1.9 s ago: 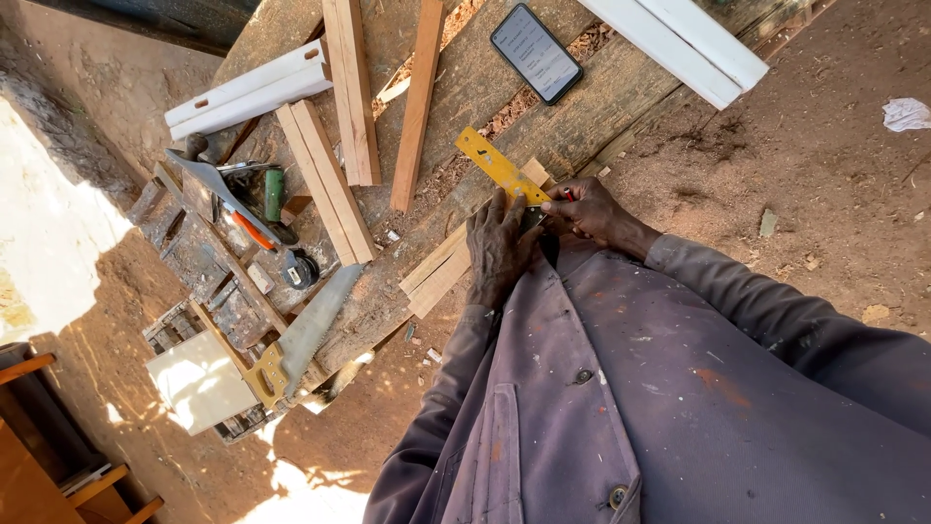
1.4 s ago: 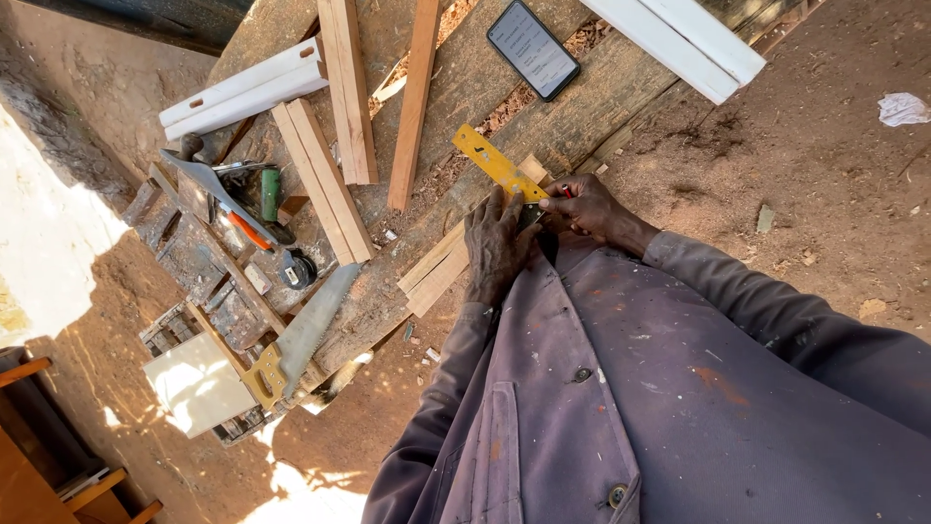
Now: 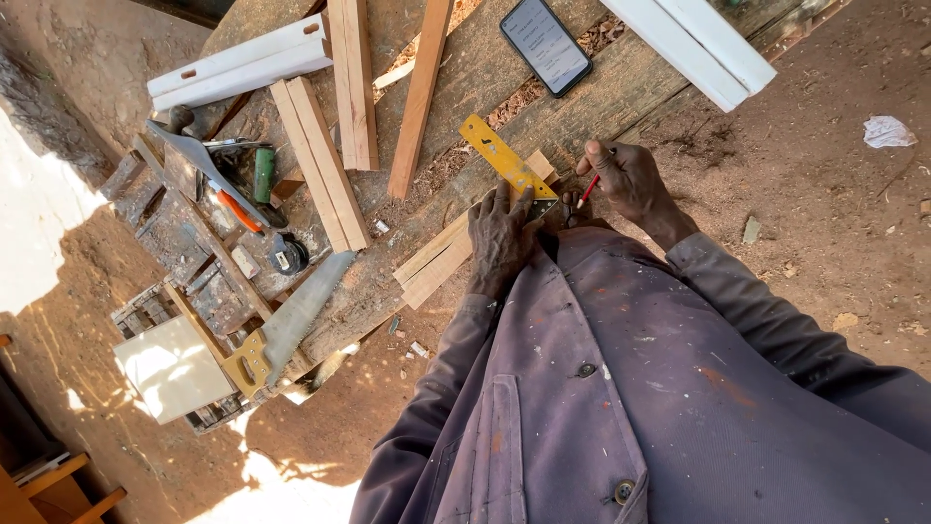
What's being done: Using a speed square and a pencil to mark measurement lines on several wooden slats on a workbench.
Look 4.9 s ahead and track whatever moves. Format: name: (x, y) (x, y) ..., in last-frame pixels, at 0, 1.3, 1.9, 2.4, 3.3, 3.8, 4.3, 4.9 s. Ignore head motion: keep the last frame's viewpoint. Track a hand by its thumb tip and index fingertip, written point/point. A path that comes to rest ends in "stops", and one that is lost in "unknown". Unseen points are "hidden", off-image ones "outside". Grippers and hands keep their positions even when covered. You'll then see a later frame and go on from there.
yellow try square with black handle: (511, 163) (511, 160) (508, 165) (593, 140) (628, 194) (598, 185) (607, 190) (539, 175)
red pencil: (591, 186) (585, 198) (569, 181) (644, 188) (663, 248) (639, 236) (643, 245) (588, 218)
pale wooden slat: (465, 234) (465, 233) (459, 236) (467, 221) (459, 219) (454, 215) (432, 189) (467, 236)
light brown wooden slat: (460, 227) (460, 226) (454, 229) (462, 215) (408, 96) stops
left hand: (544, 221)/(531, 185) (545, 219)/(532, 184) (537, 227)/(524, 189) (455, 262)/(438, 244) (474, 203)/(454, 189) (454, 198)/(449, 203) (442, 213)/(422, 204) (492, 239)/(474, 216)
right hand: (587, 142)/(578, 170) (575, 205)/(587, 211) (567, 184)/(570, 194) (615, 195)/(618, 192) (636, 246)/(637, 244) (613, 233)/(615, 233) (619, 238)/(621, 238) (566, 218)/(568, 216)

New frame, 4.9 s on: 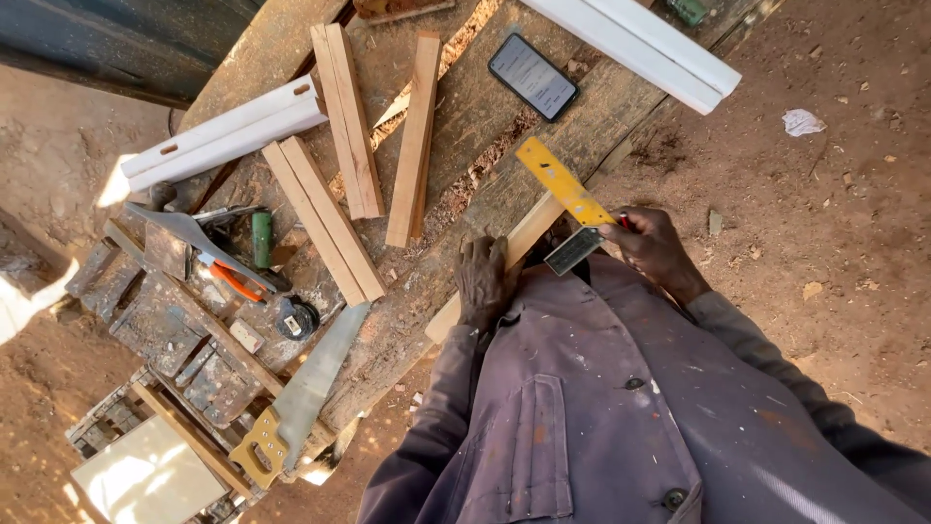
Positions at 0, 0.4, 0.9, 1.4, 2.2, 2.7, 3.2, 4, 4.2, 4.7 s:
yellow try square with black handle: (567, 189) (532, 199) (537, 189) stops
red pencil: (624, 221) (585, 218) (591, 209) (590, 207) (593, 207) (594, 206) (594, 206) (612, 208) (595, 194) hidden
left hand: (525, 260)/(502, 241) (544, 251)/(514, 227) (574, 250)/(554, 208) stops
right hand: (602, 225)/(602, 223) (569, 228)/(571, 229) (568, 219)/(573, 221) (569, 219)/(572, 219) (572, 219)/(573, 219) (574, 216)/(574, 215) (571, 221)/(573, 218) (611, 177)/(602, 197) (590, 177)/(595, 199) (563, 175)/(557, 183)

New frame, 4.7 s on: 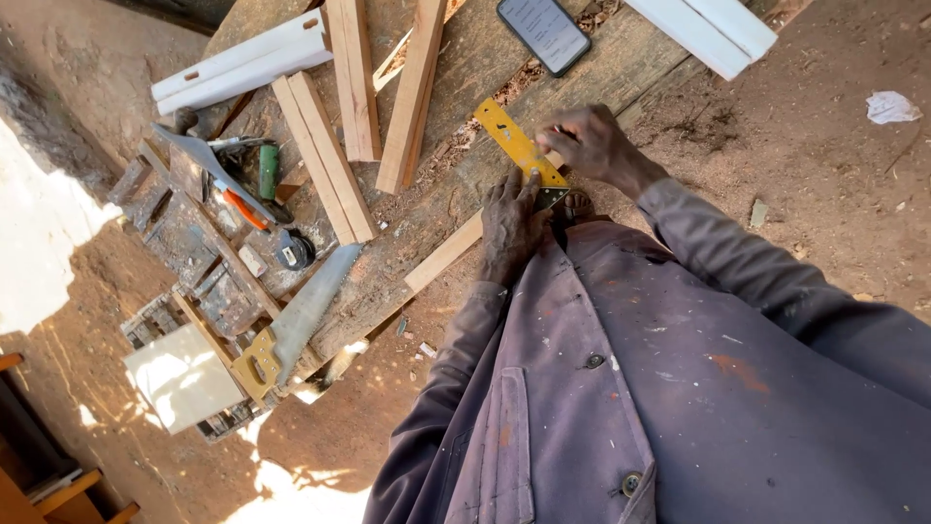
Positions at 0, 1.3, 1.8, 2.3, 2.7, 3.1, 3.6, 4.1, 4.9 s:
yellow try square with black handle: (522, 148) (603, 114) (547, 148) (514, 140) stops
red pencil: hidden (662, 166) (607, 180) (571, 165) (571, 164) (571, 164) (571, 164) (572, 164) (598, 166)
left hand: (553, 214)/(537, 170) (503, 216)/(473, 188) (508, 210)/(486, 191) (554, 198)/(530, 162) stops
right hand: (541, 132)/(536, 141) (631, 167)/(631, 163) (590, 190)/(585, 191) (545, 178)/(545, 177) (546, 175)/(545, 174) (546, 174)/(545, 173) (545, 177)/(545, 174) (546, 177)/(547, 176) (610, 119)/(589, 143)

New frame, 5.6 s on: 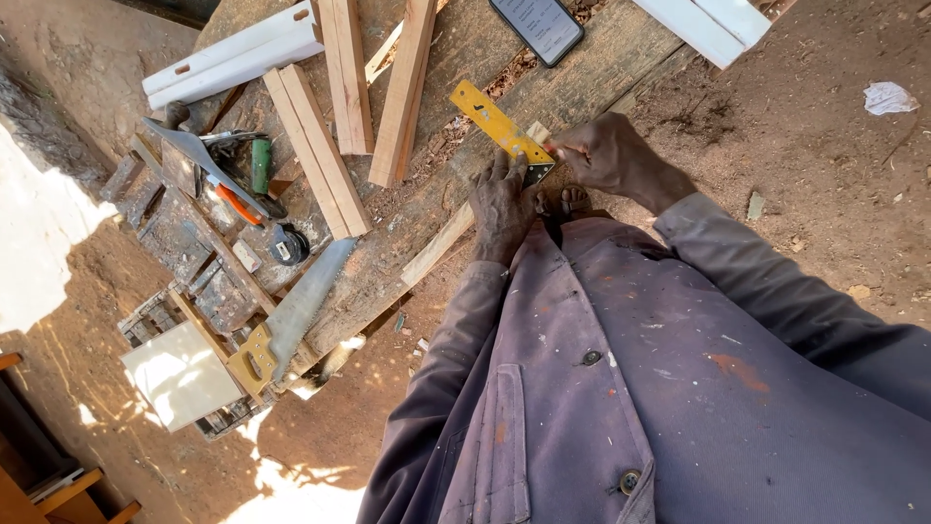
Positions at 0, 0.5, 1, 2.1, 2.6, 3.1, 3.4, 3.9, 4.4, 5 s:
yellow try square with black handle: (505, 128) (505, 127) (542, 110) (528, 142) (513, 132) stops
red pencil: (564, 148) (588, 180) (605, 144) hidden hidden hidden hidden hidden hidden hidden
left hand: (541, 186)/(523, 152) (541, 186)/(522, 151) (522, 203)/(476, 167) (506, 196)/(476, 172) (545, 190)/(524, 152) stops
right hand: (561, 150)/(547, 150) (580, 140)/(577, 157) (578, 145)/(578, 143) (561, 169)/(560, 165) (542, 169)/(544, 167) stops

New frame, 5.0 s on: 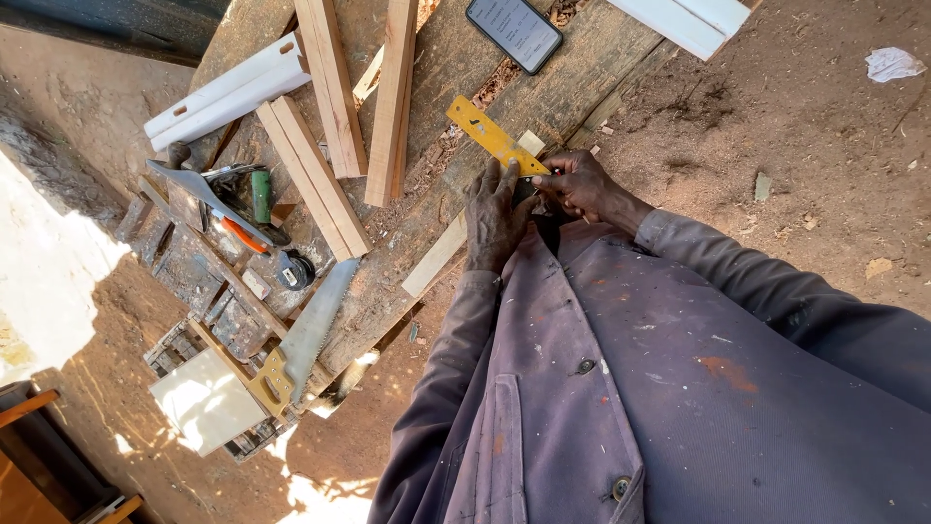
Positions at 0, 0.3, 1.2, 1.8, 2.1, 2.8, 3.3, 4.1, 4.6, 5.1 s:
yellow try square with black handle: (500, 141) (502, 142) (501, 143) (499, 144) (498, 144) (502, 143) (617, 106) (574, 113) (500, 161) (501, 161)
red pencil: hidden hidden (605, 200) (521, 128) (531, 127) (556, 163) (672, 150) (634, 150) (557, 173) (555, 170)
pale wooden slat: (473, 214) (474, 214) (474, 215) (472, 221) (470, 221) (473, 220) (441, 203) (463, 221) stops
left hand: (538, 197)/(515, 160) (539, 197)/(515, 161) (540, 197)/(516, 161) (534, 201)/(519, 164) (539, 196)/(517, 165) (543, 203)/(513, 161) (458, 205)/(438, 198) (439, 238)/(454, 234) (440, 240)/(472, 240) (513, 206)/(482, 198)
right hand: (535, 178)/(535, 174) (534, 178)/(536, 174) (596, 167)/(593, 202) (510, 131)/(531, 125) (514, 134)/(515, 136) (540, 169)/(548, 176) (643, 155)/(644, 157) (606, 156)/(608, 158) (536, 186)/(541, 190) (535, 185)/(539, 188)

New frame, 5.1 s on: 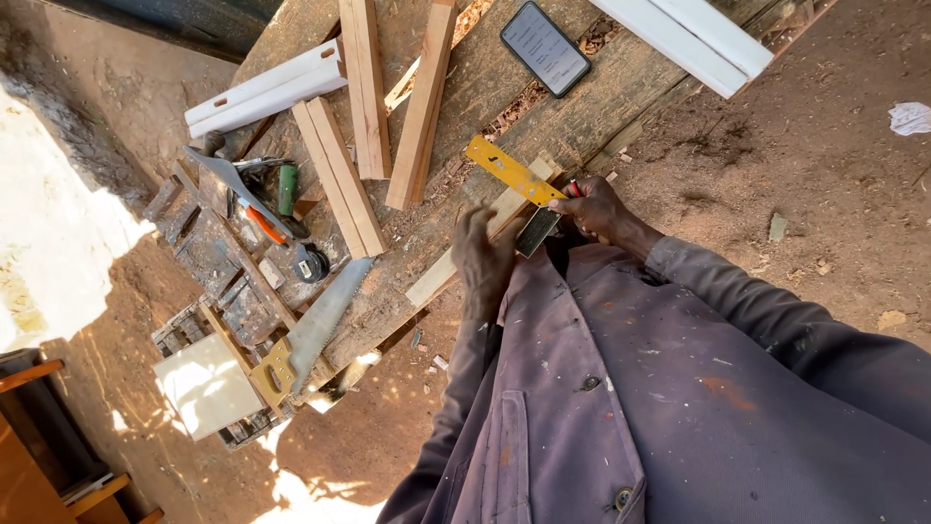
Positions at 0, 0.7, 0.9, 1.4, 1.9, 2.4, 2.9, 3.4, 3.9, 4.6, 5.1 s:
yellow try square with black handle: (519, 176) (512, 164) (512, 164) (512, 164) (513, 166) (512, 166) (510, 165) (508, 166) (602, 132) (538, 173) (527, 165)
red pencil: (572, 189) (565, 186) (566, 187) (566, 185) (576, 173) (547, 159) (549, 176) (569, 185) (665, 168) (594, 196) (582, 190)
left hand: (527, 220)/(498, 210) (543, 221)/(525, 187) (545, 221)/(525, 186) (545, 220)/(525, 186) (545, 222)/(529, 191) (545, 219)/(530, 190) (546, 221)/(530, 190) (545, 222)/(528, 190) (495, 246)/(480, 216) (507, 229)/(489, 216) (510, 241)/(507, 192)
right hand: (551, 202)/(555, 205) (538, 197)/(540, 200) (537, 198)/(540, 200) (537, 197)/(538, 200) (570, 168)/(561, 180) (538, 149)/(552, 166) (541, 183)/(532, 178) (558, 189)/(561, 201) (634, 172)/(633, 172) (573, 205)/(572, 205) (560, 198)/(558, 197)

